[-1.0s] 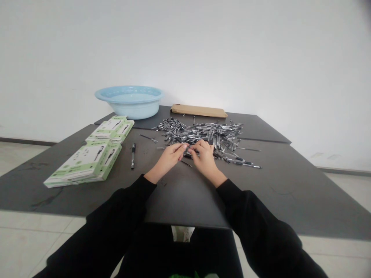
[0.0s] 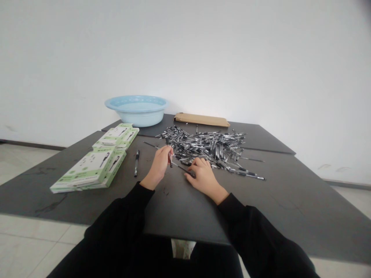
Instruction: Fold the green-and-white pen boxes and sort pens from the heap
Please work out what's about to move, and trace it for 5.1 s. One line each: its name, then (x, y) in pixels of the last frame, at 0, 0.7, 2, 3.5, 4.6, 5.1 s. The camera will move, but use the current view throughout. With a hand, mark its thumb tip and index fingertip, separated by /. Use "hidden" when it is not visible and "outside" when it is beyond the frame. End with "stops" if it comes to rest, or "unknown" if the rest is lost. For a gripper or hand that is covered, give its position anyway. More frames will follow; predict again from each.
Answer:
clear pen barrel with black grip: (170, 160) (174, 161) (181, 165) (191, 162) (191, 168) (192, 170)
thin black ink refill: (182, 168) (184, 169) (195, 161) (217, 151) (216, 155) (208, 161)
left hand: (172, 149)/(172, 155) (177, 150)/(175, 157) (188, 169)/(185, 172) (194, 161)/(196, 167) (198, 167)/(195, 177) (199, 170)/(195, 180)
right hand: (186, 174)/(188, 172) (189, 173)/(189, 172) (195, 166)/(194, 167) (222, 143)/(215, 151) (223, 144)/(219, 152) (210, 152)/(208, 160)

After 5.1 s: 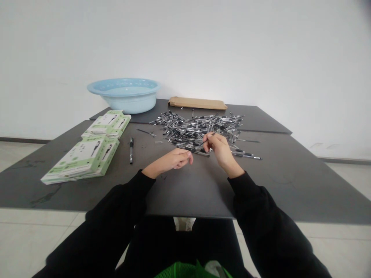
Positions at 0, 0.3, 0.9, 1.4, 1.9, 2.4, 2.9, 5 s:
clear pen barrel with black grip: (188, 154) (188, 154) (188, 150) (180, 145) (168, 136) (169, 134) (168, 133) hidden
thin black ink refill: (203, 143) (198, 146) (192, 147) hidden hidden hidden hidden hidden
left hand: (194, 153)/(191, 164) (194, 153)/(191, 163) (193, 149)/(190, 159) (184, 138)/(183, 149) (170, 129)/(170, 139) stops
right hand: (206, 135)/(203, 142) (198, 139)/(196, 147) (193, 144)/(192, 150) (210, 142)/(207, 142) (233, 133)/(229, 132) unknown

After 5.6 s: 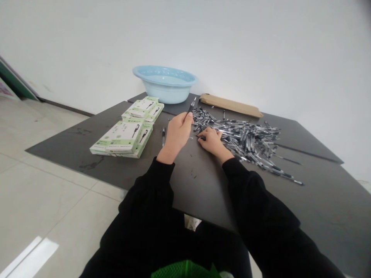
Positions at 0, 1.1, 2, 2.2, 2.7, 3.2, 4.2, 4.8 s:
clear pen barrel with black grip: (190, 110) (192, 112) (208, 131) (213, 134) (214, 138) (216, 142) (214, 140) (220, 149)
small silver pen tip: hidden hidden (221, 157) (220, 160) (219, 160) (219, 158) (244, 142) (250, 140)
left hand: (190, 113)/(192, 126) (192, 114)/(193, 127) (210, 128)/(208, 139) (216, 134)/(212, 144) (217, 137)/(213, 146) (220, 142)/(214, 150) (218, 140)/(212, 148) (222, 153)/(213, 159)
right hand: (200, 139)/(198, 138) (201, 135)/(199, 137) (224, 158)/(220, 160) (222, 160)/(218, 161) (220, 161)/(219, 163) (221, 159)/(220, 160) (245, 143)/(243, 145) (253, 141)/(246, 141)

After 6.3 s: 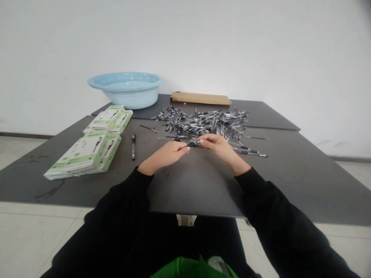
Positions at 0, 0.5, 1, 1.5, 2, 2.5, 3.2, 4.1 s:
left hand: (190, 149)/(186, 157) (192, 149)/(189, 157) (195, 148)/(191, 155) (193, 144)/(192, 152) (195, 148)/(193, 151) (190, 144)/(194, 152) (191, 144)/(186, 147) (187, 138)/(185, 145)
right hand: (198, 141)/(197, 141) (198, 140)/(197, 141) (199, 138)/(197, 140) (198, 138)/(195, 138) (198, 138)/(195, 140) (201, 135)/(198, 140) (206, 131)/(203, 135) (205, 131)/(203, 136)

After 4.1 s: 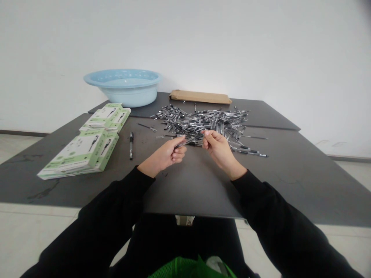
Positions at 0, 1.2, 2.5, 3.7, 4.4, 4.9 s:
clear pen barrel with black grip: (189, 141) (194, 144) (190, 151) (193, 149) (194, 148) (194, 146)
left hand: (186, 138)/(184, 145) (185, 136)/(200, 151) (194, 145)/(196, 156) (198, 150)/(196, 157) (198, 151)/(194, 158) (195, 147)/(193, 156)
right hand: (205, 131)/(202, 136) (210, 128)/(207, 135) (203, 133)/(203, 141) (204, 132)/(206, 141) (204, 132)/(206, 143) (202, 132)/(207, 144)

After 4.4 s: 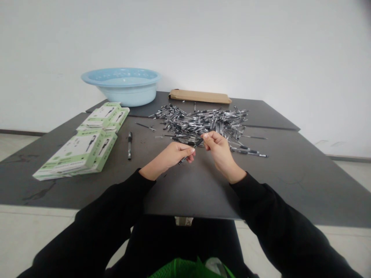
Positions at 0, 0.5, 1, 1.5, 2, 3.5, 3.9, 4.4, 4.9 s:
clear pen barrel with black grip: (193, 148) (194, 146) (191, 150) (192, 154) (200, 162) stops
clear pen cap: (159, 137) (159, 137) (159, 137) (160, 137) (161, 137) (186, 142) (187, 143) (188, 144) (189, 147)
left hand: (197, 151)/(193, 159) (194, 148)/(193, 156) (183, 139)/(184, 144) (160, 136)/(161, 132) (161, 139)/(161, 138) (185, 136)/(181, 141) (186, 136)/(181, 142) (187, 139)/(182, 144) (189, 141)/(186, 147)
right hand: (203, 133)/(206, 143) (202, 132)/(207, 145) (205, 130)/(208, 143) (202, 132)/(201, 143) (196, 136)/(196, 148) (191, 155)/(186, 153) (191, 155)/(186, 154) (191, 155)/(186, 154) (188, 158)/(186, 157)

